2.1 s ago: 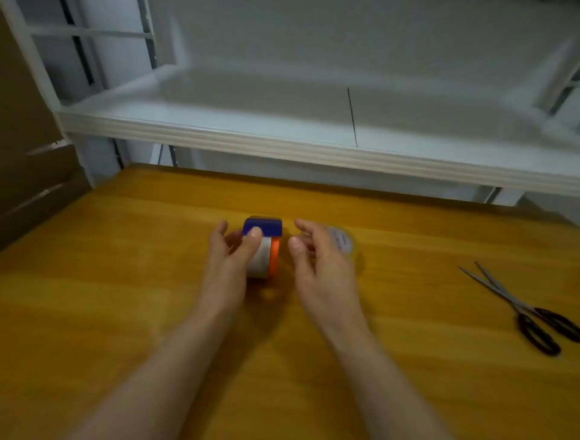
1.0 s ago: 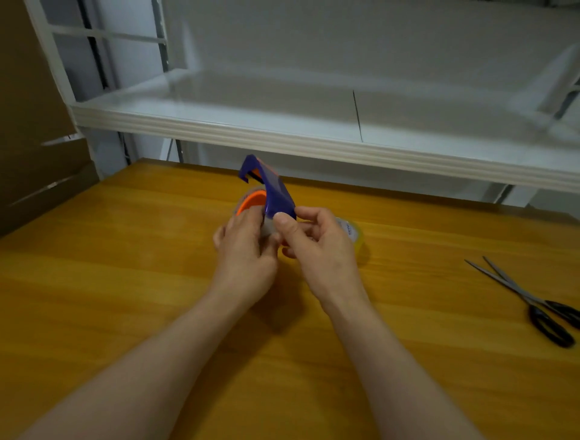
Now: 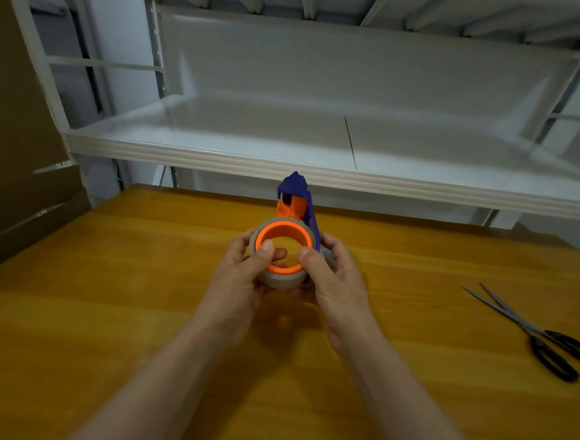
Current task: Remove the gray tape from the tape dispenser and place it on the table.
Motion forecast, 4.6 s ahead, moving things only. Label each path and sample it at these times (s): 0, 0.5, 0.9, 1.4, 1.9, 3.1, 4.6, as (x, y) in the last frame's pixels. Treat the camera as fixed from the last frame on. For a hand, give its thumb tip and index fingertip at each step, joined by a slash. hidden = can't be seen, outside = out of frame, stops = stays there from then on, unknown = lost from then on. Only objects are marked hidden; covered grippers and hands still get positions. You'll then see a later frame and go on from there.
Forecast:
blue and orange tape dispenser: (292, 227) (266, 225) (275, 233) (281, 227) (289, 228) (310, 235) (313, 237)
gray tape roll: (284, 253) (259, 248) (267, 252) (271, 251) (272, 253) (292, 261) (286, 255)
left hand: (280, 243)/(272, 228) (247, 240)/(256, 240) (256, 242)/(268, 241) (259, 242)/(269, 237) (261, 248)/(268, 240) (297, 258)/(273, 231) (307, 289)/(277, 228)
right hand: (297, 246)/(308, 229) (276, 269)/(303, 225) (290, 263)/(299, 235) (325, 244)/(331, 224) (336, 248)/(347, 227) (329, 249)/(318, 248) (322, 249)/(314, 241)

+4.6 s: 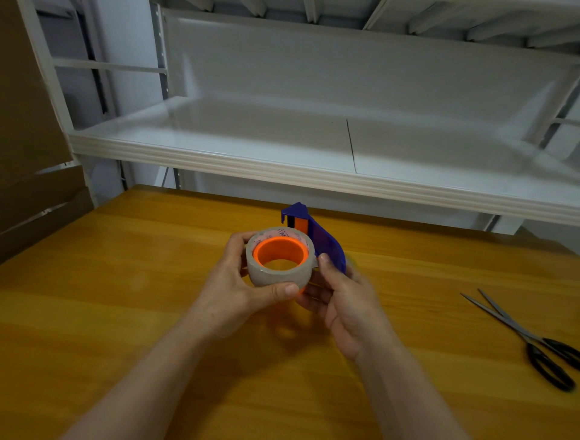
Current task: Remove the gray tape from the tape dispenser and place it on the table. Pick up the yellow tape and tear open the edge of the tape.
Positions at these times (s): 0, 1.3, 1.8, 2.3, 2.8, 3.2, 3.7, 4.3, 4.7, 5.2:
blue and orange tape dispenser: (309, 241) (291, 253) (288, 255) (289, 252) (279, 259) (258, 253) (250, 256) (246, 255) (236, 254) (236, 254)
gray tape roll: (280, 260) (196, 247) (186, 248) stops
yellow tape roll: (330, 268) (330, 268) (330, 268) (330, 268) (330, 268) (330, 268) (330, 268) (330, 268) (330, 268) (322, 281)
left hand: (300, 295)/(273, 232) (217, 255)/(172, 231) (197, 265)/(152, 243) (306, 293)/(255, 206) (288, 301)/(265, 220) (271, 276)/(241, 221) (266, 279)/(232, 229) (258, 283)/(223, 231) (293, 279)/(293, 281) (293, 275)/(291, 287)
right hand: (318, 254)/(310, 245) (315, 258)/(311, 250) (313, 260)/(310, 253) (313, 256)/(306, 249) (305, 259)/(301, 251) (298, 267)/(312, 246) (307, 267)/(311, 250) (312, 266)/(314, 250) (344, 259)/(340, 251) (328, 287)/(323, 263)

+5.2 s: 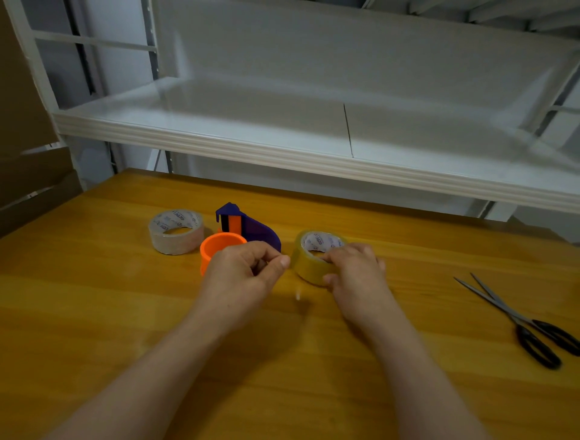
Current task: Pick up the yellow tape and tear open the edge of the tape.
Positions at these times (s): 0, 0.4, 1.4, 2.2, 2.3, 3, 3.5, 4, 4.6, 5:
yellow tape roll: (319, 258) (313, 236) (283, 233) (280, 240) (280, 241) (281, 248) (276, 242) (267, 246) (274, 238) (283, 247)
left hand: (288, 257)/(286, 269) (278, 243)/(286, 247) (290, 255)/(289, 244) (288, 251)/(290, 240) (288, 253)/(289, 238) (290, 244)/(286, 249) (278, 237)/(284, 238) (268, 226)/(279, 238) (286, 252)/(289, 236) (289, 259)/(293, 237)
right hand: (323, 271)/(318, 247) (312, 242)/(310, 234) (303, 243)/(294, 243) (298, 248)/(292, 248) (298, 248)/(292, 249) (300, 239)/(291, 248) (291, 251)/(285, 243) (285, 259)/(280, 253) (292, 251)/(284, 253) (298, 246)/(288, 255)

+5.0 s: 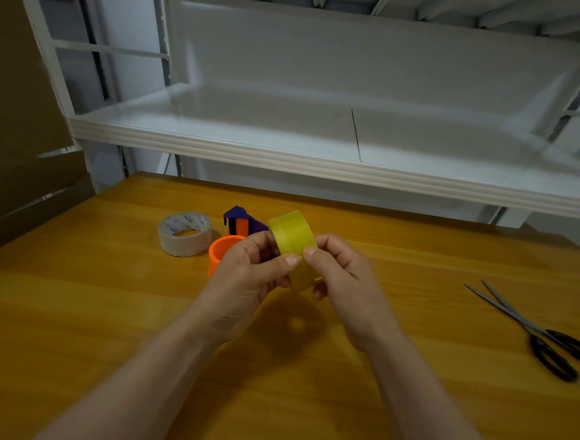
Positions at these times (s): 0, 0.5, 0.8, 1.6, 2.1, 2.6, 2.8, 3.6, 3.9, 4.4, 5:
left hand: (296, 263)/(301, 241) (293, 253)/(303, 253) (287, 244)/(299, 250) (305, 258)/(305, 247) (306, 269)/(305, 251) (309, 268)/(307, 249) (305, 260)/(304, 252) (302, 256)/(301, 249) (287, 242)/(292, 245) (312, 258)/(307, 245) (280, 233)/(291, 248)
right hand: (305, 250)/(295, 258) (309, 242)/(300, 259) (305, 246)/(295, 259) (314, 242)/(300, 254) (315, 247)/(305, 263) (319, 246)/(307, 264) (315, 240)/(299, 260) (310, 243)/(294, 240) (301, 249)/(287, 229) (312, 245)/(293, 239) (301, 253)/(280, 231)

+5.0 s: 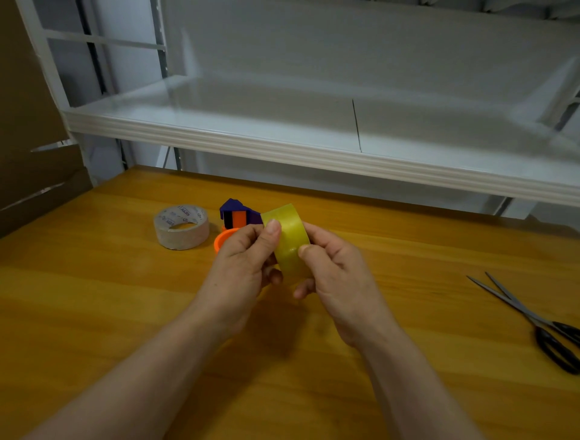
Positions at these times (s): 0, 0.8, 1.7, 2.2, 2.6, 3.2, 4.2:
left hand: (276, 223)/(288, 239) (278, 228)/(292, 236) (283, 225)/(294, 240) (269, 221)/(285, 230) (293, 237)/(293, 230) (277, 232)/(289, 237) (268, 220)/(287, 231)
right hand: (298, 244)/(277, 222) (296, 242)/(274, 225) (299, 243)/(280, 233) (294, 256)/(276, 229) (295, 248)/(279, 231) (293, 250)/(276, 227) (292, 248)/(274, 227)

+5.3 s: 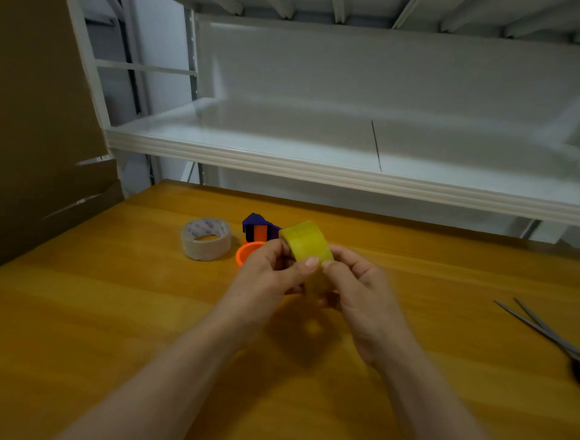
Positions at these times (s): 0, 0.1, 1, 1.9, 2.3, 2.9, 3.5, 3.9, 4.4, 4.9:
left hand: (318, 258)/(315, 254) (312, 261)/(313, 255) (297, 249)/(312, 254) (308, 259)/(313, 259) (314, 256)/(312, 257) (311, 259)/(314, 258) (309, 257)/(315, 253) (309, 254)/(314, 254) (295, 239)/(308, 249) (294, 243)/(288, 221)
right hand: (320, 261)/(304, 247) (319, 264)/(303, 249) (318, 269)/(303, 249) (326, 258)/(307, 257) (329, 257)/(310, 261) (331, 263)/(311, 262) (334, 264)/(310, 261) (331, 246)/(310, 257) (315, 260)/(303, 250) (314, 268)/(306, 263)

